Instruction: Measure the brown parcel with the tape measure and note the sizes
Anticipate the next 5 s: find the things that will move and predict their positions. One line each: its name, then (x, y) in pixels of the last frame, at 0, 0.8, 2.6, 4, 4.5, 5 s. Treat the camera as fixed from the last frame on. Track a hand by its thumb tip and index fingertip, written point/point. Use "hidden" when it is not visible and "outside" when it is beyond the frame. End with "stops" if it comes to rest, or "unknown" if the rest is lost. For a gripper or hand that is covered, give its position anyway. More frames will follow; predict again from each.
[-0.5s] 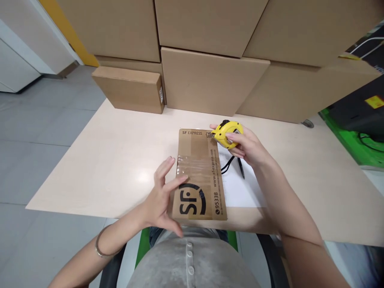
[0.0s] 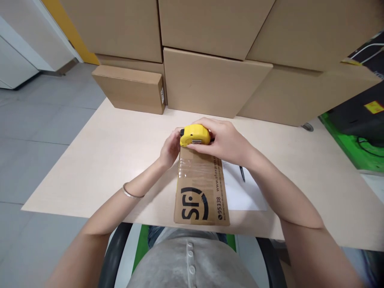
brown SF Express parcel: (201, 178) (203, 180) (190, 176) (189, 181) stops
yellow tape measure: (196, 135) (232, 135) (214, 180) stops
black pen: (242, 173) (242, 173) (242, 173) (254, 145) (249, 146) (248, 147)
white printed paper form: (235, 176) (235, 176) (229, 170) (223, 151) stops
left hand: (177, 128)/(190, 133) (186, 139)/(191, 135) (166, 157)/(170, 155) (168, 157)/(163, 155) unknown
right hand: (189, 145)/(188, 135) (222, 147)/(224, 137) (228, 167)/(222, 156) (220, 155)/(228, 158) stops

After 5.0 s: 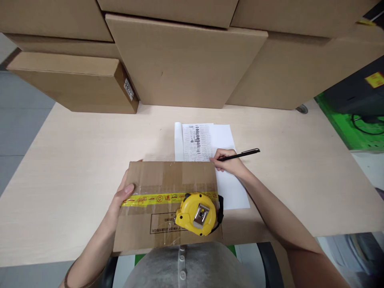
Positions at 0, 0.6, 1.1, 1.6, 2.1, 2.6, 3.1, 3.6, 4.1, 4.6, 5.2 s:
brown SF Express parcel: (170, 204) (170, 204) (170, 204) (170, 204) (171, 204) (170, 199) (172, 200) (167, 199) (173, 200) (173, 197) (173, 197)
yellow tape measure: (198, 214) (198, 214) (198, 214) (198, 214) (198, 214) (198, 214) (198, 214) (132, 222) (202, 194) (239, 196) (238, 195)
black pen: (238, 155) (239, 156) (238, 156) (239, 156) (239, 156) (228, 148) (204, 180) stops
right hand: (207, 160)/(217, 163) (208, 160)/(218, 163) (209, 160)/(219, 163) (209, 159)/(220, 163) (211, 160)/(220, 163) (213, 158)/(223, 165) (222, 170)/(222, 159) (142, 231)/(139, 198) (207, 203)/(198, 181) (240, 202)/(235, 181) (229, 200)/(229, 181)

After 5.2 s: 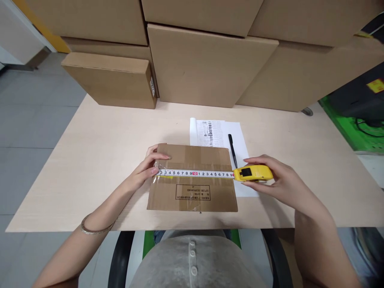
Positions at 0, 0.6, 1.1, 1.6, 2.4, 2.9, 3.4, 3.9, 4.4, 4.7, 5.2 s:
brown SF Express parcel: (193, 178) (194, 177) (197, 172) (200, 166) (196, 167) (198, 164) (198, 166) (196, 165) (197, 179) (197, 182) (196, 182)
yellow tape measure: (254, 174) (165, 177) (255, 159) (273, 204) (188, 159) (274, 158) (276, 158) (289, 171) (252, 135) (241, 139) (196, 145)
left hand: (157, 169)/(167, 160) (140, 160)/(166, 158) unknown
right hand: (245, 180)/(244, 165) (167, 178)/(161, 169) (243, 152)/(245, 161) (263, 207)/(263, 197) (182, 172)/(175, 153) (258, 168)/(258, 153) (253, 170)/(253, 154) (266, 170)/(270, 165) (251, 128)/(244, 141) (234, 135)/(229, 135) (186, 154)/(182, 137)

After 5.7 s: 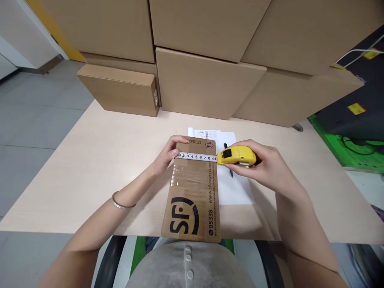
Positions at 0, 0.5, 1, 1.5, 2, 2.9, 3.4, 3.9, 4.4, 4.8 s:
brown SF Express parcel: (194, 186) (194, 186) (193, 187) (190, 187) (187, 177) (186, 188) (184, 189) stops
yellow tape measure: (238, 156) (242, 160) (236, 141) (251, 159) (214, 176) (209, 195) stops
black pen: (230, 164) (230, 164) (230, 164) (230, 164) (230, 164) (229, 155) (247, 150) (243, 156) stops
white printed paper form: (226, 171) (226, 171) (226, 171) (226, 171) (226, 171) (221, 161) (219, 156) stops
left hand: (178, 151)/(186, 144) (178, 150)/(187, 143) (160, 251)/(174, 185) (142, 160)/(144, 146) (163, 162)/(161, 153) (165, 162)/(167, 164) unknown
right hand: (226, 166)/(229, 154) (226, 168)/(230, 158) (224, 140)/(228, 138) (243, 153)/(243, 156) (207, 174)/(211, 159) (226, 161)/(232, 170) (222, 157)/(226, 160) (216, 161)/(224, 165) stops

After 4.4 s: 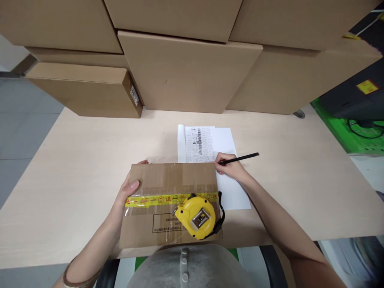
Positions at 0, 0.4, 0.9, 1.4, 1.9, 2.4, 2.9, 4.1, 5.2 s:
yellow tape measure: (197, 217) (197, 217) (197, 217) (197, 217) (197, 217) (197, 217) (197, 217) (169, 234) (154, 200)
black pen: (238, 158) (238, 157) (238, 158) (239, 157) (239, 157) (240, 156) (239, 156) (208, 168) (208, 168)
left hand: (142, 177)/(146, 163) (142, 177)/(146, 163) (142, 177)/(146, 163) (141, 177)/(145, 163) (142, 177)/(146, 163) (141, 177)/(146, 163) (140, 176)/(146, 162) (115, 181)/(148, 175) (131, 194)/(148, 179)
right hand: (210, 164)/(219, 167) (210, 163)/(219, 166) (210, 163)/(220, 166) (211, 164)/(220, 165) (213, 163)/(221, 166) (214, 163)/(221, 165) (215, 162)/(221, 165) (172, 238)/(170, 213) (156, 206)/(143, 193)

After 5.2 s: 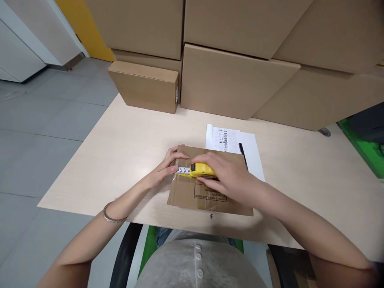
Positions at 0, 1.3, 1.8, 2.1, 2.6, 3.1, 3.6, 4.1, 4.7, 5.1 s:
brown SF Express parcel: (211, 180) (209, 179) (209, 179) (223, 168) (222, 170) (221, 176) (221, 170) (221, 171) (219, 171) (218, 186)
yellow tape measure: (203, 170) (181, 182) (264, 173) (307, 214) (280, 171) (206, 160) (297, 182) (269, 177) (314, 199) (271, 158)
left hand: (177, 167)/(187, 160) (164, 155)/(187, 155) (168, 146)/(188, 152) (155, 141)/(178, 142) (169, 157)/(189, 150) (175, 155)/(186, 152) (176, 155)/(188, 150) (175, 154)/(188, 150) (173, 166)/(180, 134) (203, 246)/(208, 185)
right hand: (201, 178)/(191, 165) (191, 179)/(179, 177) (261, 165)/(255, 168) (303, 212)/(289, 194) (262, 179)/(272, 159) (201, 168)/(194, 154) (284, 189)/(281, 175) (259, 184)/(258, 170) (299, 195)/(301, 189) (270, 157)/(264, 155)

